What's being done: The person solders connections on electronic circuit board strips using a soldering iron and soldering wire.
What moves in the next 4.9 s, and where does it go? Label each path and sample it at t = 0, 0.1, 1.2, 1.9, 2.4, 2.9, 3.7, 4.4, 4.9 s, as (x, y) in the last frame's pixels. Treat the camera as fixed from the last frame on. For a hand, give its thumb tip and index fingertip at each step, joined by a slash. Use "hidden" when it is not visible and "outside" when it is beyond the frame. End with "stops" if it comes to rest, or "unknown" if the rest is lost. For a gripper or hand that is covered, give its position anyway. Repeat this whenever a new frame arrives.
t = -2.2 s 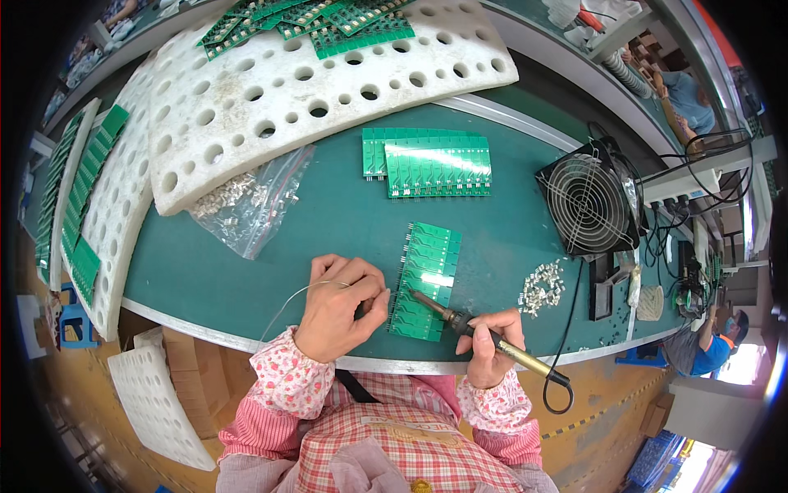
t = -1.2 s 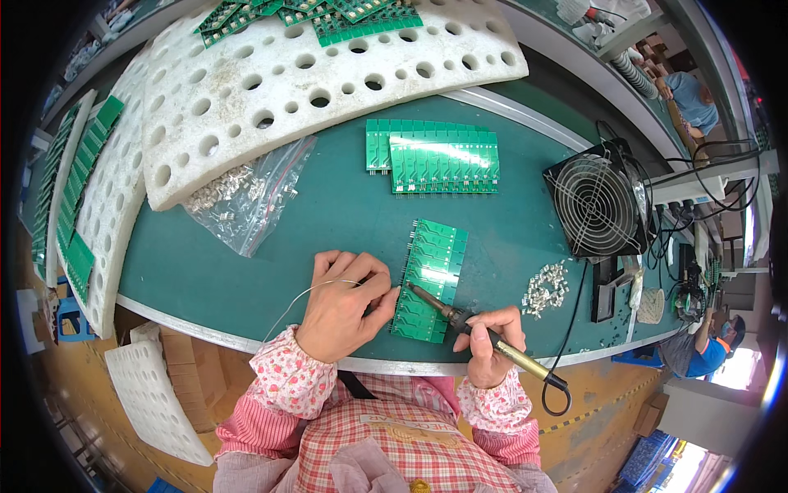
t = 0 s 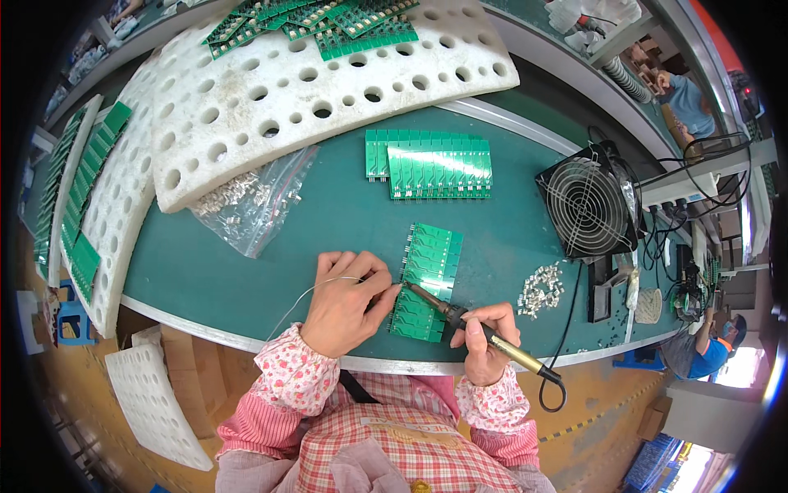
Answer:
soldering iron with brass-colored handle: (481, 329) (484, 330) (481, 343) (482, 342) (481, 340) (488, 344) (499, 356) (480, 349) (475, 356)
thin silver solder wire: (319, 283) (317, 284) (320, 293) (320, 293) (324, 295) (319, 293) (298, 307) (298, 298) (300, 298)
left hand: (391, 288)/(383, 290) (389, 290)/(381, 292) (386, 303)/(383, 299) (388, 302)/(384, 297) (390, 301)/(385, 297) (387, 297)/(381, 295) (369, 318)/(353, 327) stops
right hand: (467, 319)/(471, 316) (471, 320)/(474, 316) (469, 331)/(471, 329) (473, 332)/(475, 330) (467, 330)/(468, 327) (482, 338)/(485, 333) (495, 352)/(495, 337) (478, 337)/(477, 337) (466, 346)/(468, 342)

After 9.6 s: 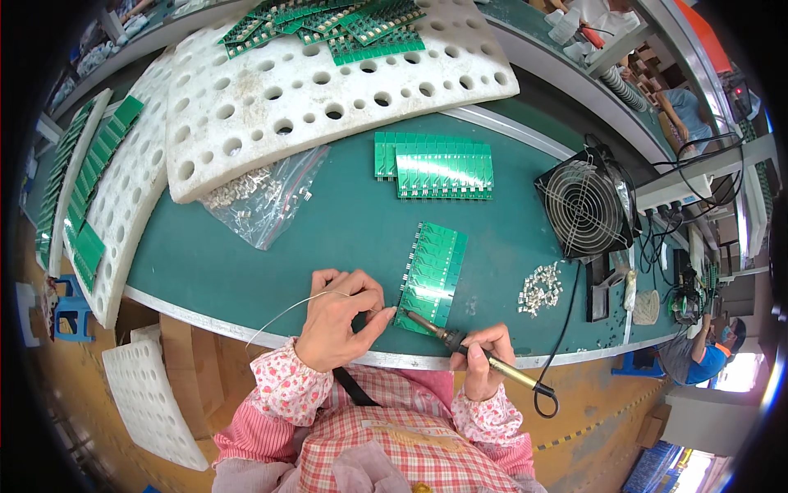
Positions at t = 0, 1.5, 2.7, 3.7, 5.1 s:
soldering iron with brass-colored handle: (478, 352) (478, 358) (479, 356) (502, 325) (505, 283)
green circuit board strip: (431, 279) (431, 279) (431, 279) (431, 279) (413, 213)
left hand: (386, 313)/(370, 321) (385, 322)/(363, 329) (388, 320)/(369, 327) (380, 307)/(366, 309) (346, 230)/(361, 222)
right hand: (471, 343)/(470, 340) (471, 350)/(470, 349) (472, 347)/(469, 346) (484, 308)/(490, 294) (474, 280)/(500, 260)

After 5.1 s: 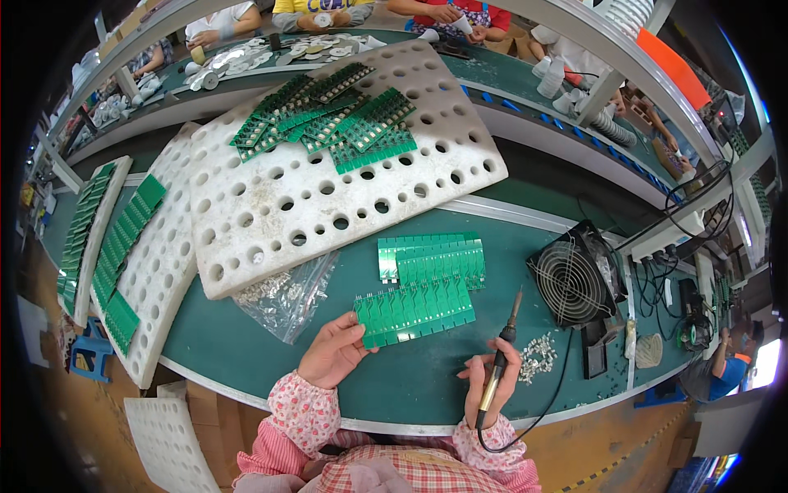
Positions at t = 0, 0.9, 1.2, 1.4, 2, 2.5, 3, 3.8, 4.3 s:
soldering iron with brass-colored handle: (500, 360) (493, 359) (502, 368) (499, 364) (502, 359) (500, 361) (498, 370) (491, 367) (511, 379)
green circuit board strip: (415, 311) (407, 310) (289, 261) (152, 267) (114, 296) (117, 298) (123, 307) stops
green circuit board strip: (441, 265) (441, 265) (441, 265) (441, 265) (441, 265) (441, 265) (441, 265) (448, 268) (443, 349)
left hand: (359, 326)/(372, 318) (353, 330)/(366, 317) (264, 306)/(273, 291) (172, 299)/(173, 293) (136, 293)/(138, 296) (134, 301)/(138, 299) (136, 317)/(142, 314) (440, 249)/(435, 205) (410, 364)/(447, 320)
right hand: (473, 359)/(495, 341) (470, 358)/(486, 340) (487, 355)/(503, 334) (479, 356)/(494, 334) (483, 356)/(498, 334) (480, 357)/(495, 335) (484, 359)/(497, 337) (474, 360)/(485, 346) (489, 374)/(509, 359)

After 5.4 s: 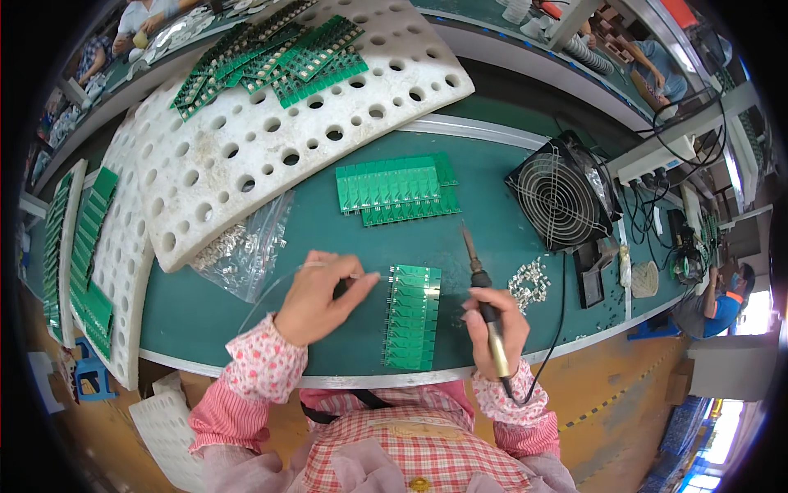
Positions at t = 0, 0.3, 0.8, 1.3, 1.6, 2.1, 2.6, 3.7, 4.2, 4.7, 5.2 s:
soldering iron with brass-colored handle: (490, 316) (493, 299) (479, 302) (474, 314) (473, 314) (476, 308) (474, 309) (479, 317) stops
thin silver solder wire: (295, 270) (304, 256) (305, 257) (304, 259) (304, 259) (307, 262) (303, 261) (313, 276) stops
left hand: (375, 284)/(356, 291) (368, 275)/(350, 280) (367, 281)/(348, 286) (370, 280)/(350, 286) (370, 280)/(352, 286) (374, 278)/(356, 286) (372, 273)/(365, 277) (381, 290)/(367, 295) stops
right hand: (465, 313)/(474, 292) (481, 288)/(481, 282) (466, 294)/(468, 291) (456, 306)/(463, 302) (456, 306)/(462, 301) (462, 301)/(466, 295) (458, 300)/(461, 296) (466, 310)/(467, 306) stops

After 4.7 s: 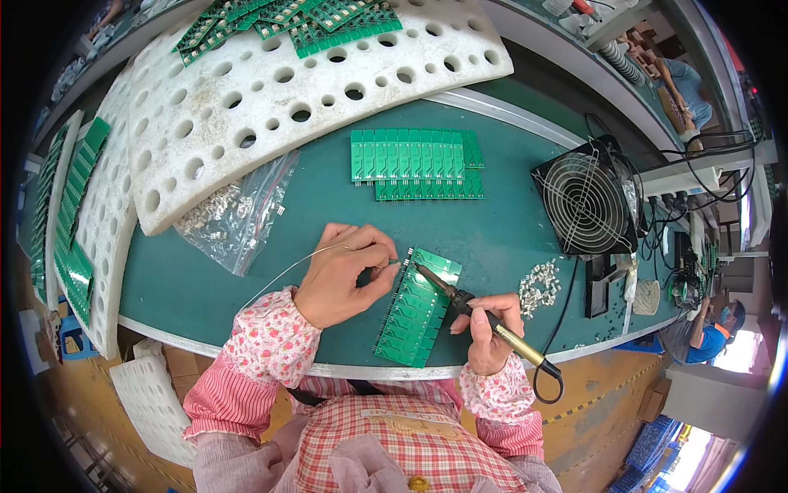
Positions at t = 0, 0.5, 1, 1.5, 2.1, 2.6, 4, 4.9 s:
soldering iron with brass-colored handle: (486, 318) (486, 318) (485, 328) (484, 326) (484, 326) (483, 326) (479, 339) (480, 336)
thin silver solder wire: (311, 253) (307, 253) (306, 259) (310, 261) (310, 261) (311, 264) (311, 274) (312, 275)
left hand: (388, 272)/(371, 278) (385, 272)/(370, 277) (382, 285)/(363, 290) (387, 284)/(368, 288) (389, 281)/(372, 285) (390, 282)/(372, 285) (385, 296)/(368, 297) (387, 293)/(373, 293)
right hand: (473, 308)/(475, 302) (473, 310)/(476, 303) (475, 318)/(475, 313) (470, 318)/(473, 313) (470, 318)/(473, 310) (469, 318)/(473, 311) (464, 329)/(467, 323) (464, 327)/(467, 320)

